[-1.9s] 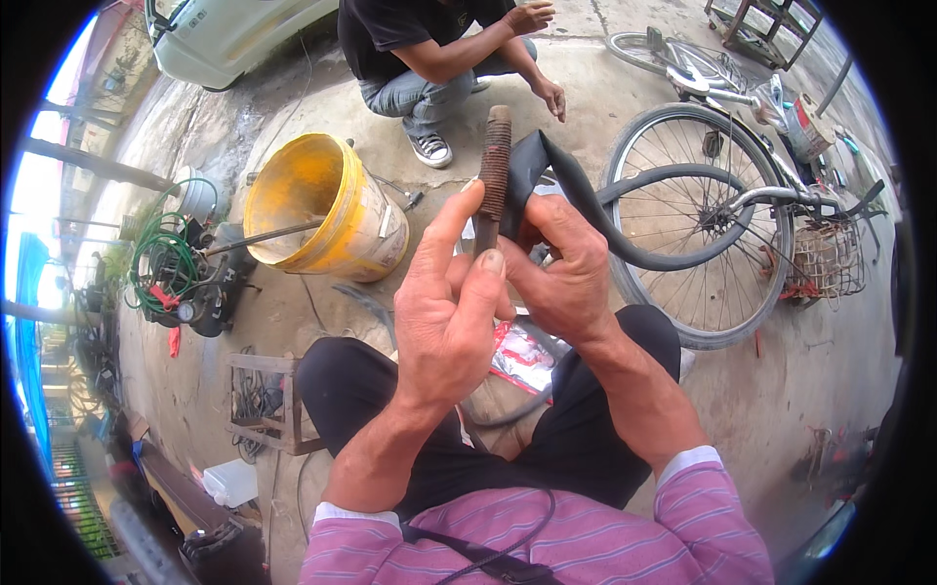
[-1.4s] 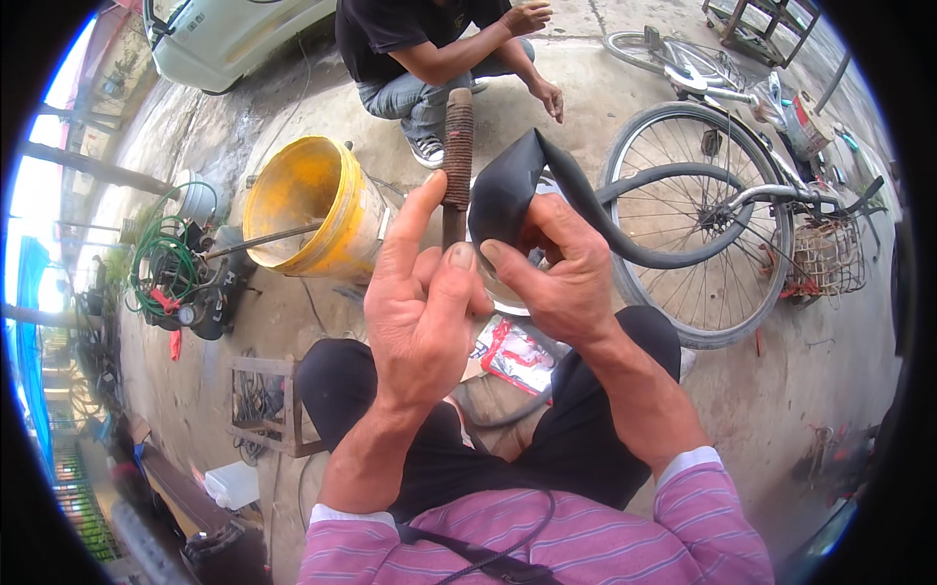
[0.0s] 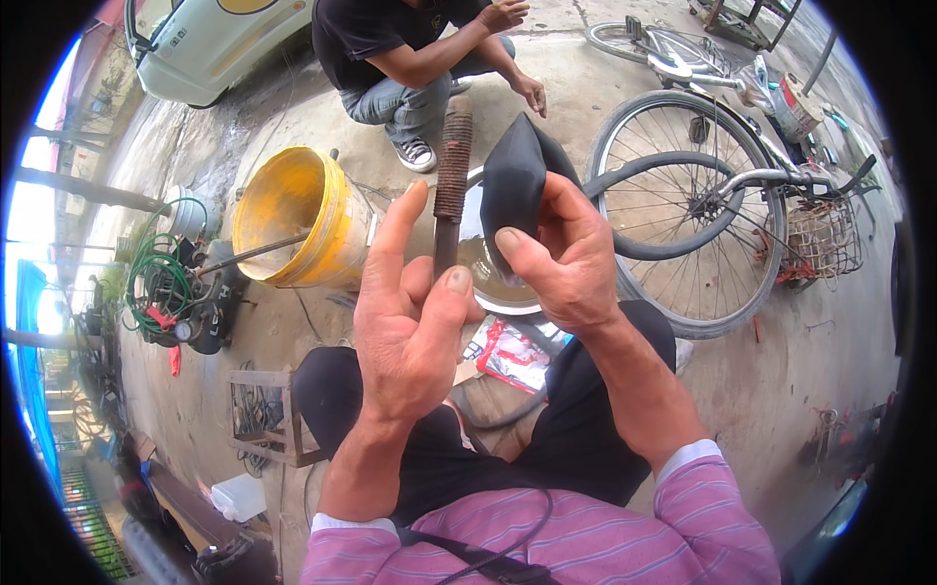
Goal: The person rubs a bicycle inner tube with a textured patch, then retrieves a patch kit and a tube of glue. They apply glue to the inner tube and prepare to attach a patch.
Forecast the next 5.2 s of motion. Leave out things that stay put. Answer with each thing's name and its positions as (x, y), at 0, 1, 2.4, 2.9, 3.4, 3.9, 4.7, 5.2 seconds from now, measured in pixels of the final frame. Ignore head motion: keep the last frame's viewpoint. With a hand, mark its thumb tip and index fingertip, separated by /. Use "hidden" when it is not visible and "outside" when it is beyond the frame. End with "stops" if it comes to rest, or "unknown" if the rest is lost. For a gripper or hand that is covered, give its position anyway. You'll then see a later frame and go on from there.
rusty metal rasp: (451, 186) (508, 206) (505, 186) (502, 178) (488, 208) (493, 164) (503, 189) (498, 182)
black bicycle inner tube: (517, 168) (544, 169) (539, 174) (537, 173) (532, 172) (527, 176) stops
left hand: (454, 271)/(416, 192) (493, 291)/(469, 214) (494, 274)/(466, 199) (494, 269)/(469, 194) (482, 307)/(447, 228) (488, 260)/(458, 184) (491, 273)/(462, 203) (489, 277)/(462, 205)
right hand: (498, 238)/(498, 189) (514, 229)/(512, 201) (509, 231)/(504, 205) (511, 231)/(505, 208) (511, 224)/(509, 199) (510, 234)/(503, 209) (505, 236)/(497, 209) (503, 239)/(493, 212)

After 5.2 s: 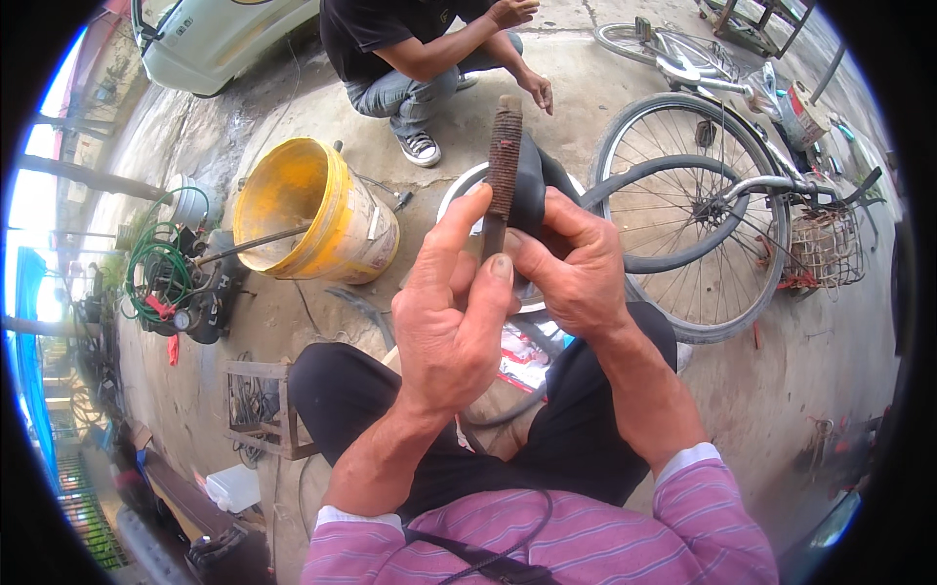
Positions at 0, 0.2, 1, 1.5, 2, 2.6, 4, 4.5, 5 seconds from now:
rusty metal rasp: (502, 178) (500, 222) (487, 166) (491, 190) (486, 230) (497, 211) (487, 205) (501, 234) (506, 224)
left hand: (491, 275)/(465, 201) (483, 320)/(457, 244) (484, 259)/(452, 185) (479, 287)/(453, 211) (473, 312)/(449, 238) (483, 297)/(462, 228) (475, 299)/(444, 221) (480, 311)/(459, 237) (484, 307)/(464, 237)
right hand: (506, 236)/(496, 209) (516, 230)/(507, 203) (498, 240)/(495, 227) (506, 235)/(502, 216) (504, 236)/(498, 222) (503, 236)/(499, 229) (510, 243)/(503, 203) (506, 245)/(499, 203) (503, 250)/(496, 218)

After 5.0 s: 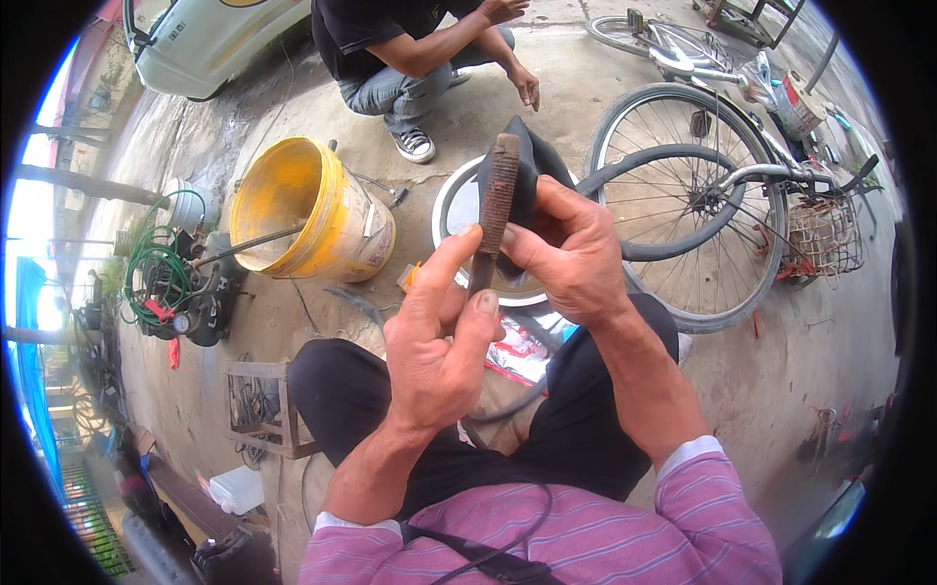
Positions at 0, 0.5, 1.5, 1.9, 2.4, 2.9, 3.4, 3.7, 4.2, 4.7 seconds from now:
rusty metal rasp: (496, 214) (497, 186) (488, 161) (497, 176) (501, 167) (487, 179) (482, 216) (481, 176) (462, 195) (497, 239)
left hand: (476, 298)/(454, 227) (483, 269)/(460, 196) (473, 257)/(449, 183) (477, 260)/(456, 190) (487, 252)/(464, 180) (474, 272)/(448, 197) (469, 305)/(443, 231) (472, 265)/(443, 197) (466, 283)/(436, 214) (480, 319)/(454, 250)
right hand: (494, 240)/(486, 208) (495, 237)/(496, 217) (502, 226)/(498, 212) (502, 221)/(498, 207) (507, 221)/(504, 208) (505, 216)/(501, 202) (499, 226)/(489, 207) (494, 229)/(484, 209) stops

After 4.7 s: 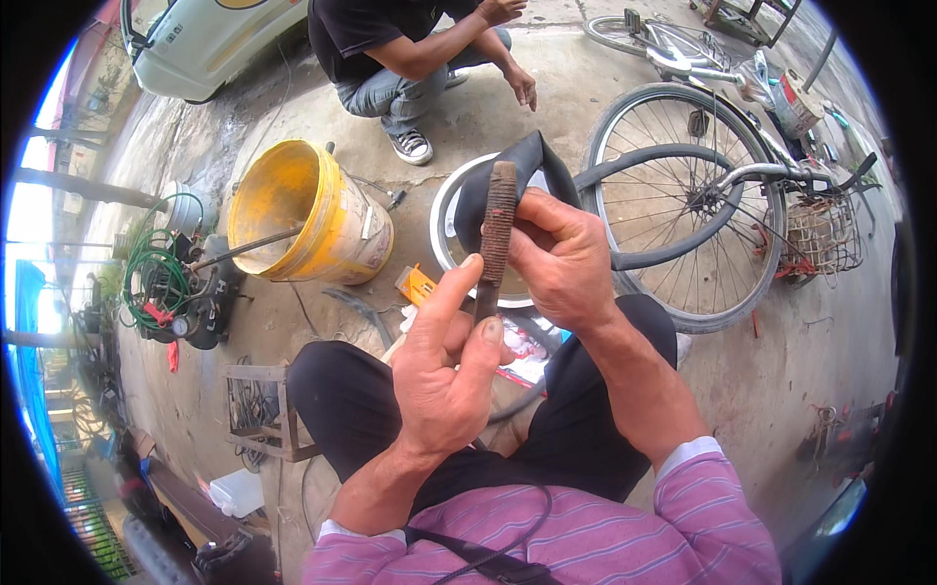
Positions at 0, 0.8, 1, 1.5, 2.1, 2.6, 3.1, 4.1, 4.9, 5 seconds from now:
rusty metal rasp: (496, 241) (473, 217) (483, 191) (485, 219) (509, 224) (498, 193) (478, 164) (503, 163) (520, 206) (520, 166)
black bicycle inner tube: (523, 161) (516, 167) (515, 168) (522, 155) (502, 164) (528, 160) (518, 168) (523, 178) (504, 168) (495, 161)
left hand: (479, 321)/(452, 252) (468, 312)/(440, 241) (474, 272)/(450, 210) (468, 311)/(441, 240) (491, 309)/(472, 243) (491, 276)/(470, 212) (478, 238)/(451, 182) (474, 266)/(461, 195) (490, 301)/(481, 235) (491, 263)/(480, 191)
right hand: (490, 230)/(481, 213) (491, 228)/(480, 208) (486, 237)/(474, 220) (495, 224)/(493, 175) (503, 222)/(496, 187) (497, 224)/(491, 200) (501, 222)/(495, 201) (499, 243)/(496, 190) (515, 229)/(506, 177) (506, 234)/(498, 182)

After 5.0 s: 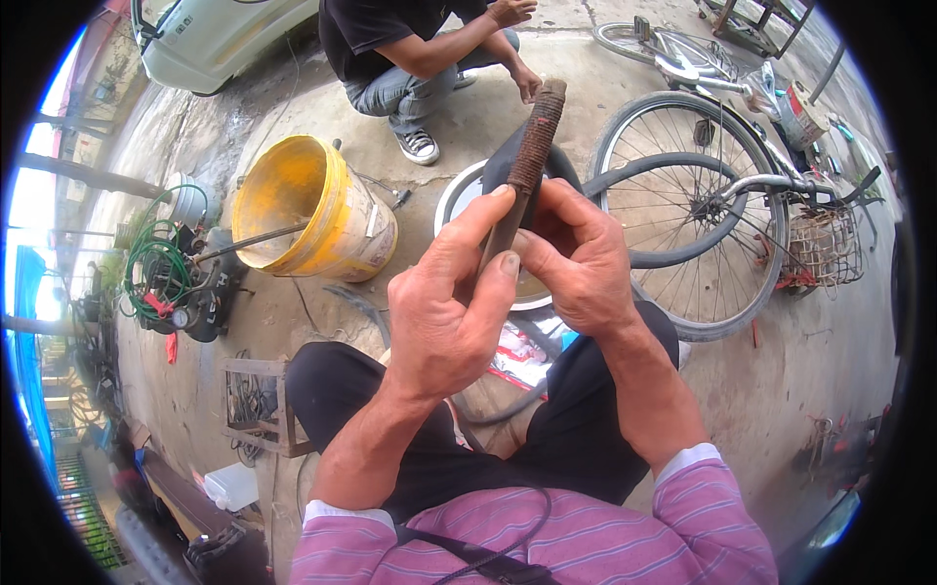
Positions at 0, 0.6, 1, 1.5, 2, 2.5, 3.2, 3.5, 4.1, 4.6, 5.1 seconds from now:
rusty metal rasp: (527, 171) (506, 199) (489, 162) (504, 213) (507, 214) (492, 180) (508, 140) (455, 124) (454, 128) (454, 133) (464, 141)
black bicycle inner tube: (502, 165) (547, 160) (527, 171) (548, 161) (544, 160) (523, 173) (495, 239) (483, 227) stops
left hand: (496, 266)/(487, 194) (481, 301)/(467, 232) (474, 265)/(459, 195) (477, 318)/(457, 245) (486, 315)/(467, 249) (480, 275)/(457, 211) (494, 174)/(499, 152) (467, 175)/(466, 137) (467, 178)/(463, 144) (466, 184)/(462, 149) (472, 183)/(473, 156)
right hand: (512, 237)/(504, 186) (518, 239)/(514, 177) (511, 246)/(506, 182) (514, 241)/(507, 183) (508, 235)/(500, 180) (504, 244)/(496, 192) (495, 282)/(482, 238) (489, 276)/(480, 244) (486, 278)/(478, 254) (481, 281)/(478, 255) (477, 278)/(472, 238)

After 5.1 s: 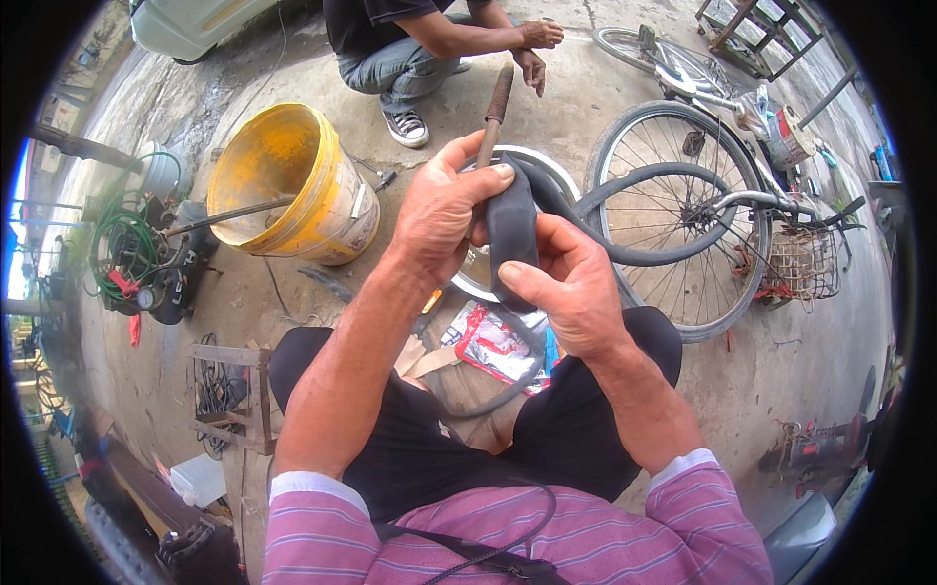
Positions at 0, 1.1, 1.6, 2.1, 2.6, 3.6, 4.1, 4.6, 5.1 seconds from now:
rusty metal rasp: (493, 123) (532, 241) (533, 237) (511, 214) (523, 238) (546, 219) (537, 190) (514, 181) (516, 220)
black bicycle inner tube: (512, 219) (571, 176) (573, 180) (560, 185) (568, 179) (588, 176) (575, 181) (563, 187) (570, 181)
left hand: (501, 168)/(497, 140) (494, 323)/(486, 252) (502, 324)/(492, 257) (484, 321)/(465, 245) (493, 325)/(486, 259) (514, 312)/(502, 247) (513, 291)/(494, 222) (501, 299)/(477, 225) (503, 332)/(480, 258)
right hand: (506, 270)/(499, 226) (536, 238)/(535, 193) (536, 244)/(530, 203) (548, 240)/(540, 196) (537, 235)/(534, 220) (538, 235)/(535, 215) (537, 240)/(538, 220) (539, 237)/(539, 215) (540, 234)/(540, 209)

